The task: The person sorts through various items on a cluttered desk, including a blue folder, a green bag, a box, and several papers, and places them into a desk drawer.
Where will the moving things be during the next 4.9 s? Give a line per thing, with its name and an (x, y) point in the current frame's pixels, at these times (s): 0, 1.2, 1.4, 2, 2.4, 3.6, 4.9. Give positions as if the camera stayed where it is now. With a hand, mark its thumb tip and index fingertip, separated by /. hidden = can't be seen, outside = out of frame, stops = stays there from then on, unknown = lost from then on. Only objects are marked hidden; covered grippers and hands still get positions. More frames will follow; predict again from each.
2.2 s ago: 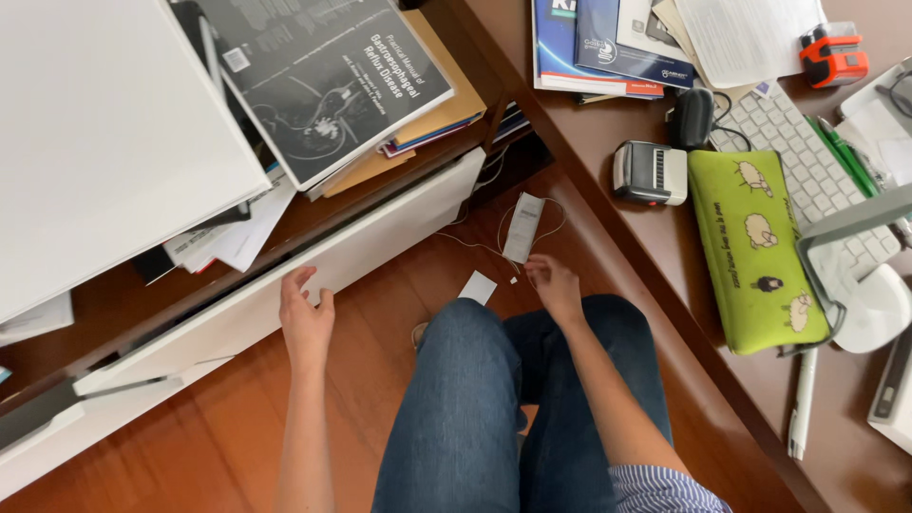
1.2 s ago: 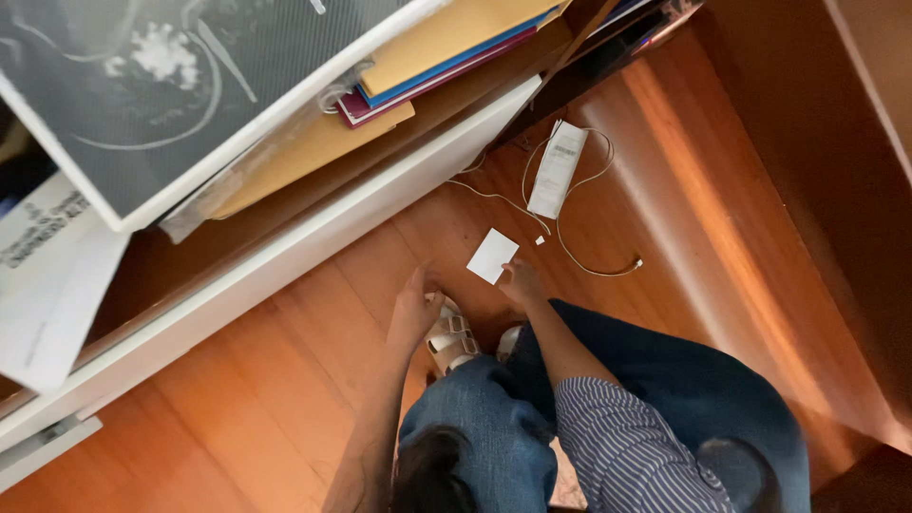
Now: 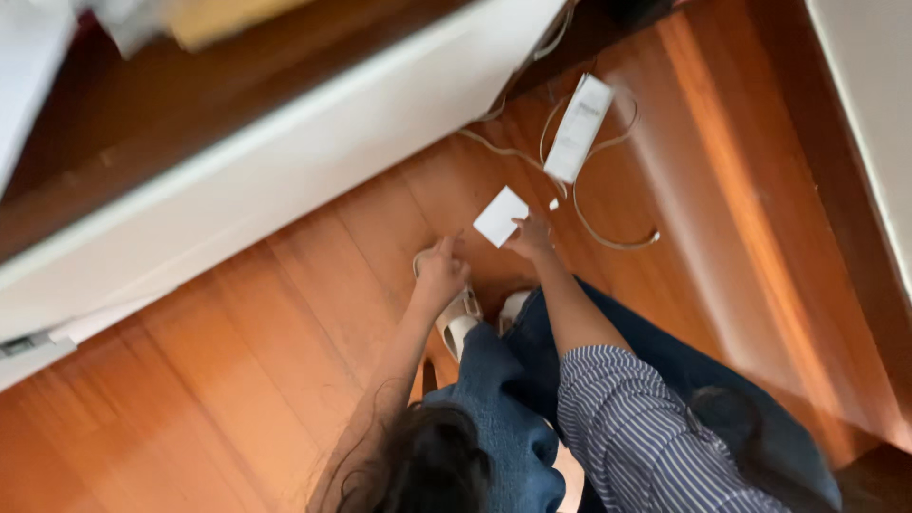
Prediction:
small white card: (500, 215) (502, 215) (488, 243) (475, 248) (447, 246) (450, 254) outside
long printed receipt: (579, 128) (579, 128) (579, 128) (579, 128) (579, 128) (559, 140) outside
left hand: (466, 265)/(462, 236) (464, 278)/(457, 263) (460, 278)/(455, 268) (460, 277)/(447, 264) (442, 268)/(431, 278) (440, 280)/(434, 280) outside
right hand: (501, 243)/(511, 219) (501, 247)/(507, 226) (496, 262)/(508, 244) (485, 250)/(493, 238) (494, 143)/(491, 139) (526, 213)/(538, 192) outside

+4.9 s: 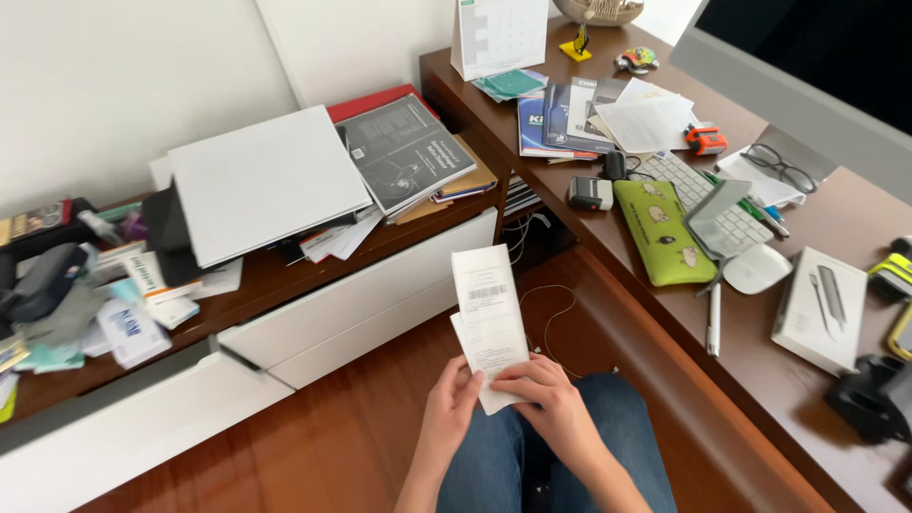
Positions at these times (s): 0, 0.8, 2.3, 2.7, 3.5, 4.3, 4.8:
white drawer: (363, 289) (363, 289) (392, 310) (396, 306) (387, 300) stops
small white card: (463, 342) (542, 363) (486, 293) (485, 280) (425, 258) (399, 261) (405, 260)
long printed receipt: (490, 322) (583, 374) (532, 299) (526, 296) (469, 308) (464, 306) (451, 294)
left hand: (478, 372)/(485, 357) (507, 387)/(509, 377) (416, 340)/(421, 308) (431, 320)/(427, 304) (421, 287)/(417, 291) (398, 295)/(391, 276) (396, 293)/(397, 267)
right hand: (505, 398)/(493, 385) (574, 376)/(578, 363) (516, 303)/(529, 292) (514, 295)/(527, 286) (506, 284)/(498, 271) (493, 278)/(481, 269) (435, 273)/(426, 263)

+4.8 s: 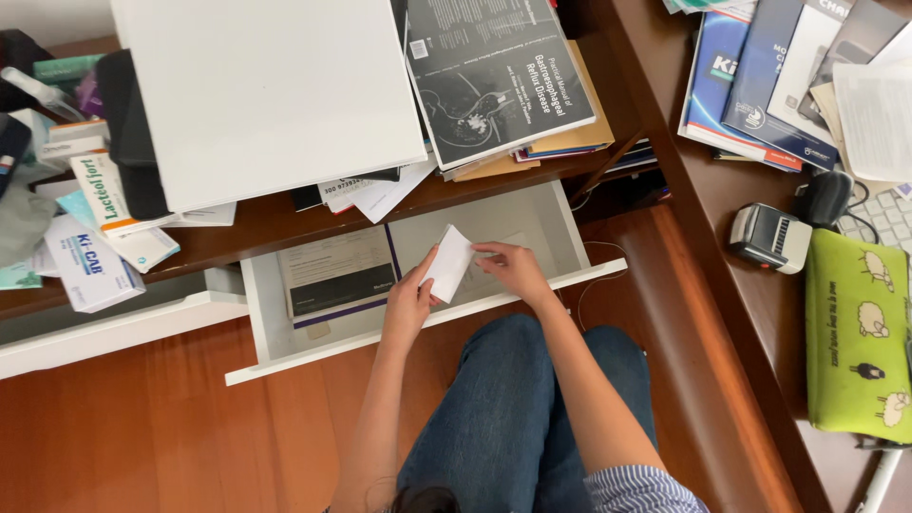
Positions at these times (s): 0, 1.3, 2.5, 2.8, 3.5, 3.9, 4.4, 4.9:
small white card: (447, 262) (514, 237) hidden hidden hidden (525, 279) stops
dark spiral-bound manual: (492, 74) (492, 74) (492, 74) (492, 74) (492, 74) (492, 74) (495, 68) (543, 123)
left hand: (427, 281)/(435, 248) (471, 284)/(471, 276) (482, 299)/(497, 292) (496, 304)/(513, 290) (471, 244)/(461, 218) (444, 166)/(445, 165) (461, 148)/(435, 130) (470, 222)/(463, 192)
right hand: (480, 262)/(473, 244) (539, 245)/(544, 242) (519, 268)/(514, 267) (590, 318)/(582, 312) (744, 350)/(743, 325) (682, 360)/(676, 337) (633, 341)/(623, 324) (634, 315)/(637, 283)

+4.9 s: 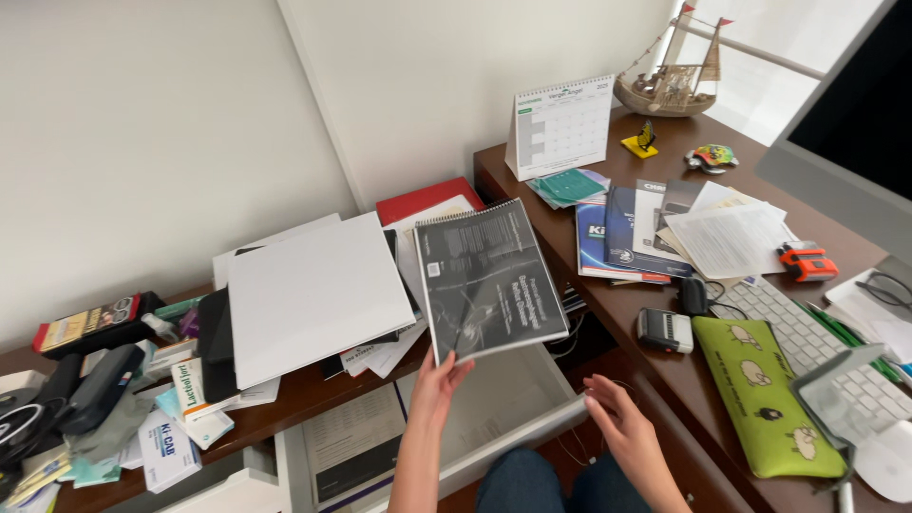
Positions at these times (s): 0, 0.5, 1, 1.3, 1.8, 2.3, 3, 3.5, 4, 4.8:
dark spiral-bound manual: (489, 281) (568, 446) outside outside outside outside (546, 510) (443, 464) (374, 453) (358, 444)
left hand: (456, 358)/(449, 339) (495, 508)/(488, 458) outside/(507, 480) outside/(506, 480) outside/(516, 491) outside/(484, 492) (407, 483)/(401, 488) (340, 495)/(378, 496) (344, 503)/(328, 502) (337, 476)/(336, 485)
right hand: (590, 404)/(588, 379) (665, 440)/(638, 407) outside/(610, 489) outside/(597, 508) outside outside/(631, 480) outside/(593, 475) (488, 472)/(495, 434) (411, 454)/(427, 422) (446, 456)/(450, 458)

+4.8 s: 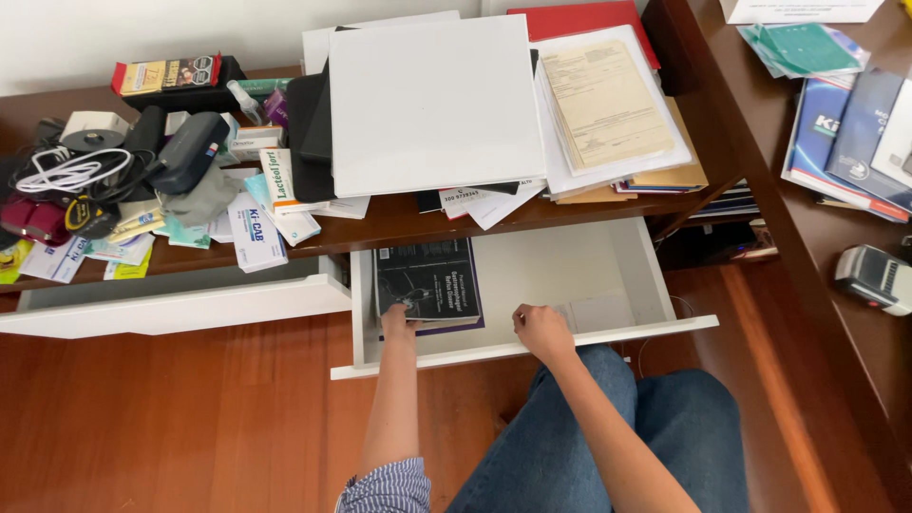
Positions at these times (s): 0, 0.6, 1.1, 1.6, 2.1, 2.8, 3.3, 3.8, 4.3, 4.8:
dark spiral-bound manual: (426, 282) (425, 284) (425, 287) (444, 309) stops
plastic sleeve of documents: (608, 107) (608, 107) (608, 107) (608, 107) (602, 105) (659, 136) (622, 351) (696, 470) (684, 499) (668, 465)
left hand: (401, 303)/(396, 310) (405, 306)/(385, 295) (472, 318)/(477, 305) (513, 314)/(518, 304) (520, 312)/(526, 308) (518, 306)/(526, 304) (568, 311)/(549, 338) (615, 408)/(587, 364) (619, 450)/(609, 426) (599, 416)/(573, 415)
right hand: (518, 320)/(519, 323) (516, 319)/(517, 319) (519, 317)/(519, 321) (525, 307)/(522, 304) (683, 150)/(691, 161) (710, 203)/(718, 179) (705, 424)/(704, 389) (804, 478)/outside outside/(785, 509) (693, 492)/(701, 464)

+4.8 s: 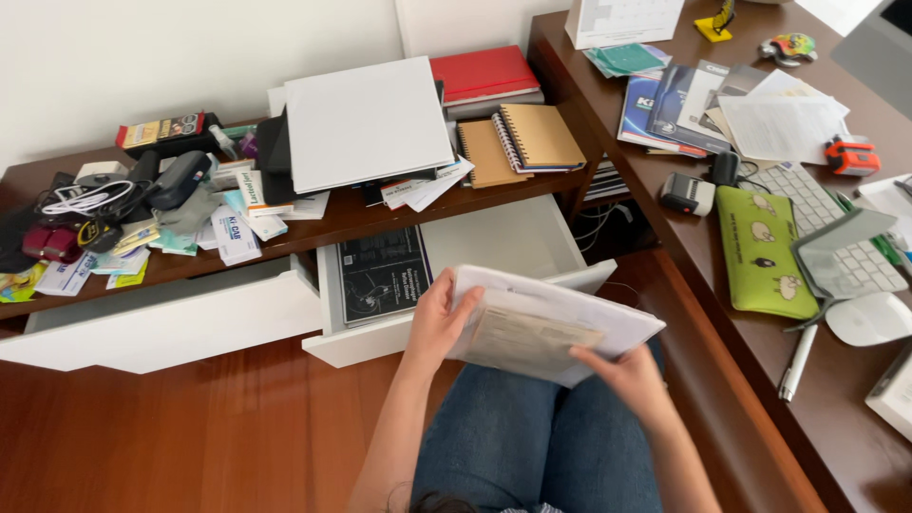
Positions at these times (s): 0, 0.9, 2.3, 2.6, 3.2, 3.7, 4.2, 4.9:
plastic sleeve of documents: (542, 328) (484, 294) (377, 256) (380, 261) (381, 269) (373, 233) stops
large white binder: (368, 124) (368, 124) (368, 124) (368, 124) (368, 124) (368, 124) (367, 125) (384, 184)
left hand: (482, 292)/(468, 301) (443, 326)/(445, 310) (373, 299)/(361, 303) (371, 300)/(361, 309) (376, 308)/(372, 312) (367, 222)/(366, 223) (366, 168)/(369, 173) (366, 217)/(353, 212)
right hand: (570, 354)/(578, 338) (529, 290)/(538, 292) (456, 282)/(465, 285) (464, 288)/(468, 286) (464, 288)/(467, 286) (465, 290)/(467, 289) (466, 288)/(470, 296) (471, 267)/(465, 273)

